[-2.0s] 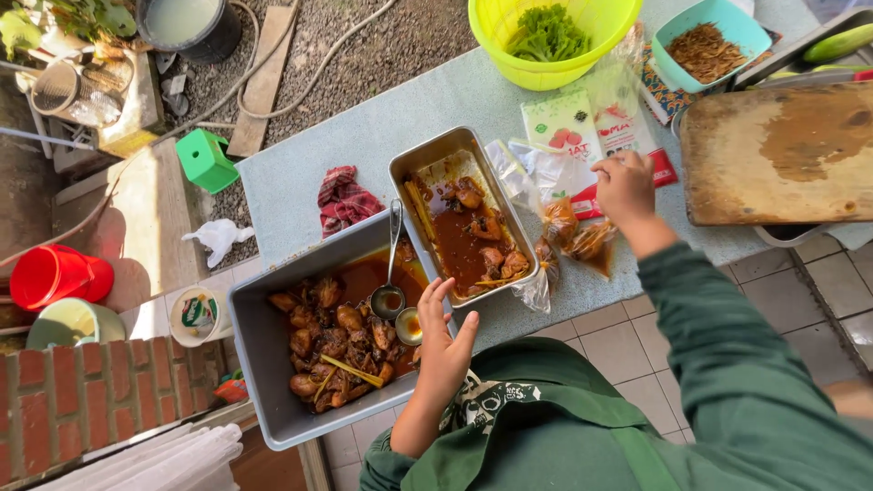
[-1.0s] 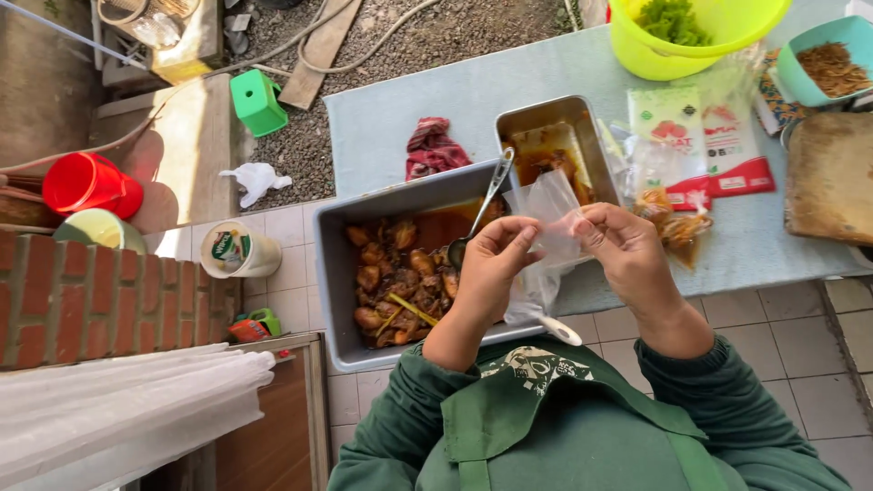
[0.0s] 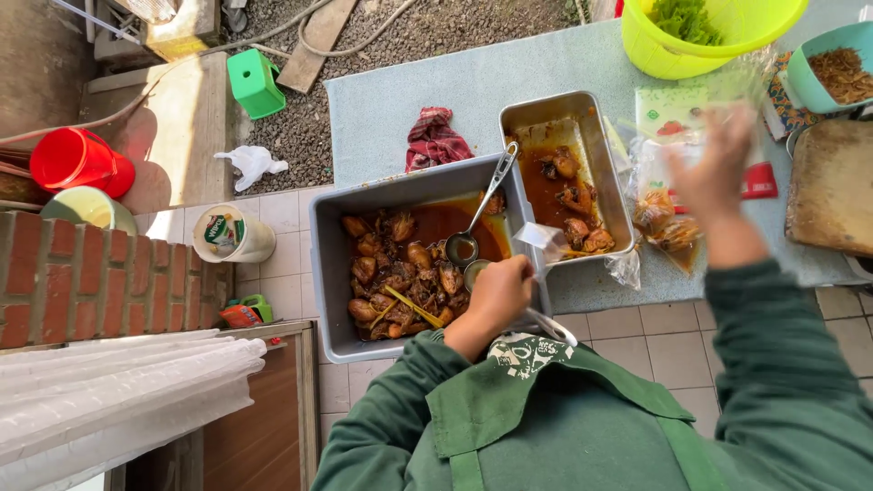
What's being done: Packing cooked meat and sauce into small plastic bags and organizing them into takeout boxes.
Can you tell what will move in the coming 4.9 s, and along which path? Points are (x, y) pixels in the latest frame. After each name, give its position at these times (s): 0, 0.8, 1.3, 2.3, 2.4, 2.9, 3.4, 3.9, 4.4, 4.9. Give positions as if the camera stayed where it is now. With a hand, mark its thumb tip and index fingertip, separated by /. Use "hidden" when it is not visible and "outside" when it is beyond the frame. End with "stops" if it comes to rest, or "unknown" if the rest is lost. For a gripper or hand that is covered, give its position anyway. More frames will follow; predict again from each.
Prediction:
white-handled ladle: (535, 315) (535, 315) hidden hidden hidden (514, 276) (460, 298) (489, 296) (509, 285) (448, 281)
small clear plastic bag: (542, 241) (430, 255) (416, 282) (434, 282) (436, 280) (406, 289) (377, 295) (396, 298) (410, 285) (438, 270)
left hand: (543, 280)/(529, 269) (419, 260)/(410, 269) (392, 276)/(380, 259) (428, 279)/(409, 254) (429, 284)/(412, 255) (393, 281)/(397, 275) (360, 285)/(363, 281) (379, 283)/(380, 290) (394, 273)/(403, 271) (409, 251)/(432, 243)
right hand: (668, 152)/(702, 115) (428, 262)/(451, 225) (445, 263)/(447, 251) (447, 280)/(453, 247) (448, 284)/(456, 236) (538, 270)/(541, 260) (475, 330)/(468, 318) (531, 279)/(520, 282) (579, 270)/(565, 271) (488, 316)/(482, 315)

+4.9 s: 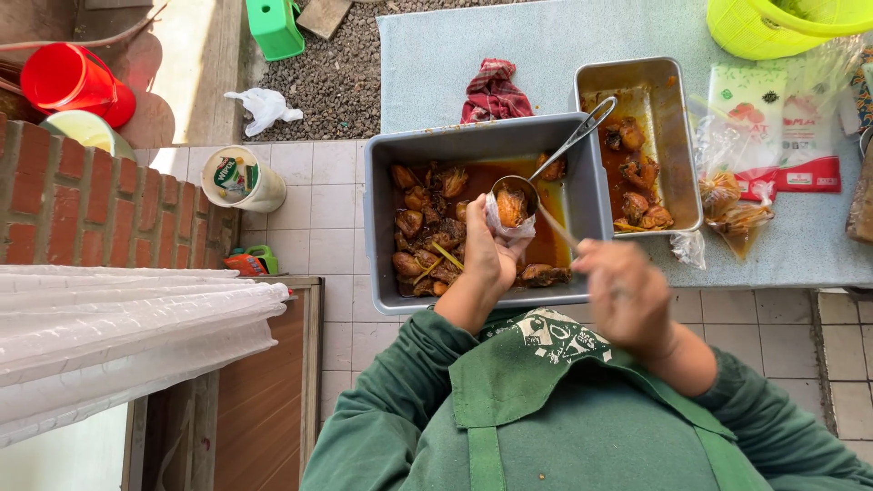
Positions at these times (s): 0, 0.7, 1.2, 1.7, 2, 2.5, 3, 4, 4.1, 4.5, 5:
white-handled ladle: (555, 225) (580, 227) (592, 221) (556, 259) (597, 232) (602, 222) (575, 263) stops
small clear plastic bag: (509, 222) (511, 210) (513, 219) (476, 220) (487, 222) (521, 216) (490, 223) (557, 196) (565, 196) (578, 205) (607, 224)
left hand: (482, 199)/(503, 194) (497, 208)/(500, 185) (484, 199)/(504, 194) (438, 207)/(465, 196) (449, 206)/(477, 197) (475, 194)/(510, 185) (465, 190)/(485, 198) (531, 181)/(518, 180) (554, 181)/(534, 178) (561, 216)/(571, 223) (587, 233)/(592, 224)
right hand: (598, 265)/(590, 264) (627, 289)/(618, 281) (648, 275)/(638, 267) (606, 258)/(592, 259) (676, 243)/(656, 241) (686, 275)/(672, 260) (639, 267)/(629, 264) (579, 185)/(574, 187) (562, 195)/(581, 171) (595, 178)/(584, 183) (614, 211)/(566, 202)

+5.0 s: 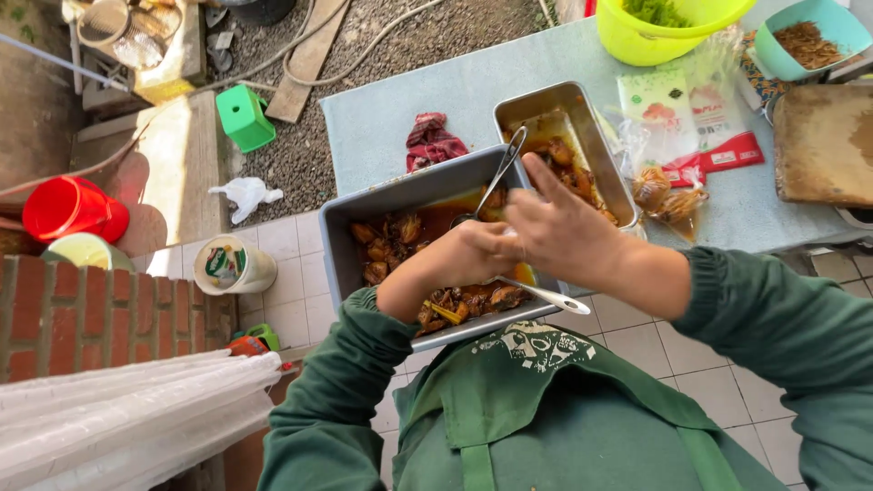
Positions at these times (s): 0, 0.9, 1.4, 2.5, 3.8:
small clear plastic bag: (509, 241) (579, 235) (637, 223) (692, 172) (691, 180)
left hand: (516, 251)/(521, 242) (578, 219)/(584, 198) (629, 226)/(611, 205) (651, 209)/(647, 172) (460, 220)/(464, 219)
right hand: (513, 228)/(464, 230) (594, 230)/(593, 217) (657, 222)/(665, 210) (729, 137)/(720, 149) (546, 188)/(534, 171)

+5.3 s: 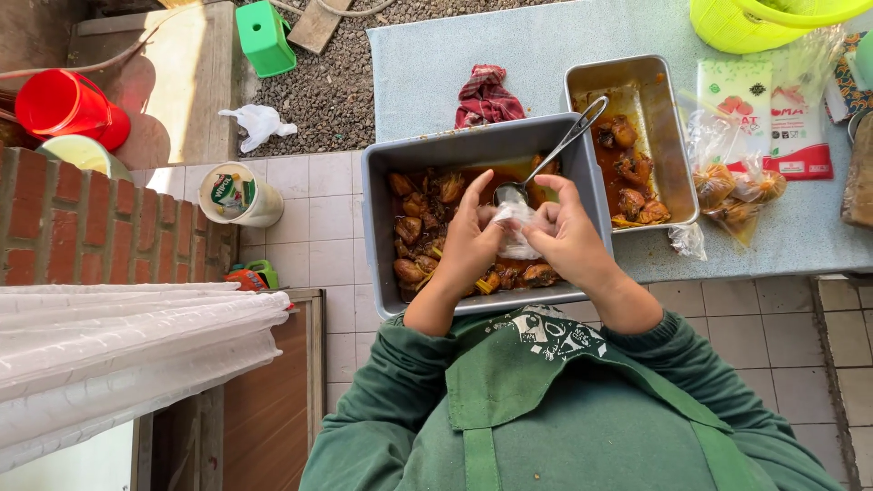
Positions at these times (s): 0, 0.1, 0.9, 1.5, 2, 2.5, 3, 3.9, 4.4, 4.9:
white-handled ladle: hidden hidden (568, 251) (480, 195) (527, 184) (512, 209) (492, 224) (510, 201) (491, 216) (576, 263)
small clear plastic bag: (516, 226) (527, 238) (419, 260) (411, 260) (416, 240) (465, 211) (450, 199) (425, 220) (449, 208) (472, 219)
left hand: (511, 223)/(498, 179) (513, 229)/(512, 190) (404, 255)/(402, 245) (393, 251)/(397, 249) (400, 234)/(403, 231) (432, 193)/(451, 191) (396, 202)/(434, 178) (379, 219)/(409, 201) (405, 199)/(435, 185) (445, 196)/(462, 197)
right hand: (524, 231)/(535, 183) (539, 223)/(548, 178) (604, 257)/(604, 244) (494, 207)/(489, 199) (582, 168)/(561, 175) (556, 228)/(546, 230) (525, 296)/(520, 285) (556, 189)/(539, 196) (540, 267)/(533, 263) (613, 271)/(607, 263)

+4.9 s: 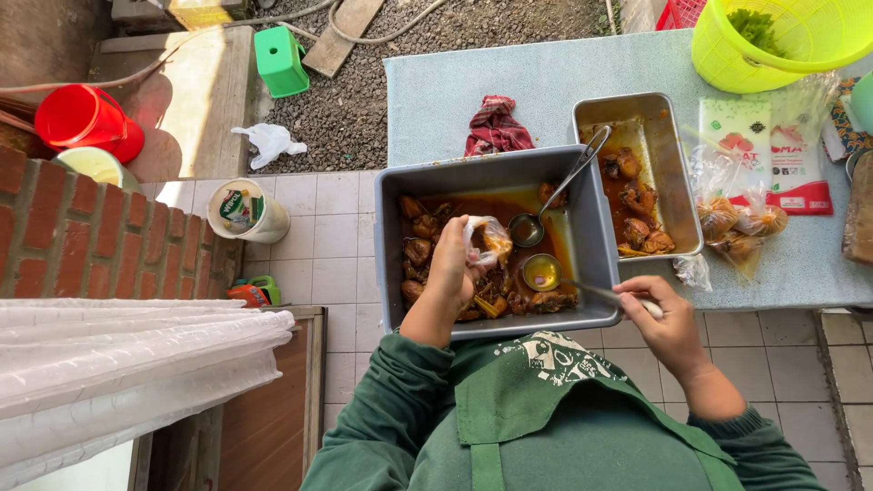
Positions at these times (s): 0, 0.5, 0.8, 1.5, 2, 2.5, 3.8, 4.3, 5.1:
small clear plastic bag: (487, 241) (538, 260) (543, 229) (569, 207) (607, 226) (756, 297) (728, 270) (700, 286) (716, 274)
left hand: (461, 218)/(477, 219) (534, 237)/(536, 226) (516, 214)/(513, 213) (592, 244)/(579, 144) (607, 238)/(600, 230) (724, 252)/(744, 246) (722, 274)/(710, 260) (694, 279)/(694, 263) (710, 259)/(710, 276)
right hand: (626, 297)/(621, 289) (554, 249)/(548, 243) (563, 224)/(564, 223) (593, 180)/(585, 170) (647, 223)/(663, 217) (811, 282)/(716, 233) (732, 276)/(738, 272) (714, 291)/(726, 291) (801, 242)/(796, 244)

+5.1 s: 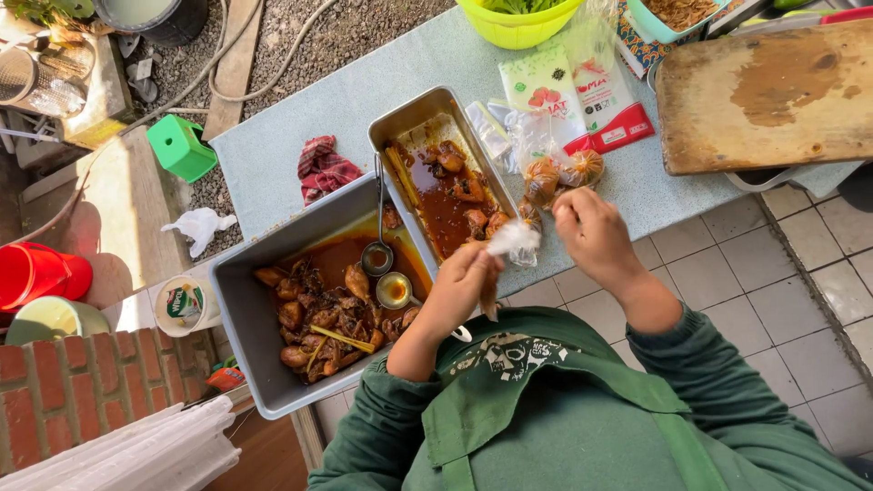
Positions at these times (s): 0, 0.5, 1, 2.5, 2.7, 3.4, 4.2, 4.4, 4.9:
small clear plastic bag: (582, 168) (571, 173) (547, 167) outside outside outside hidden hidden hidden
small clear plastic bag: (499, 266) (488, 260) (490, 264) outside outside outside hidden hidden hidden
tied plastic bags of meat: (544, 183) (544, 183) (570, 192) outside outside outside hidden hidden hidden
left hand: (488, 254)/(498, 268) (492, 245)/(493, 245) (492, 247)/(494, 255) outside outside outside unknown
right hand: (559, 210)/(559, 211) (568, 168)/(575, 164) (569, 123)/(571, 103) outside outside outside unknown

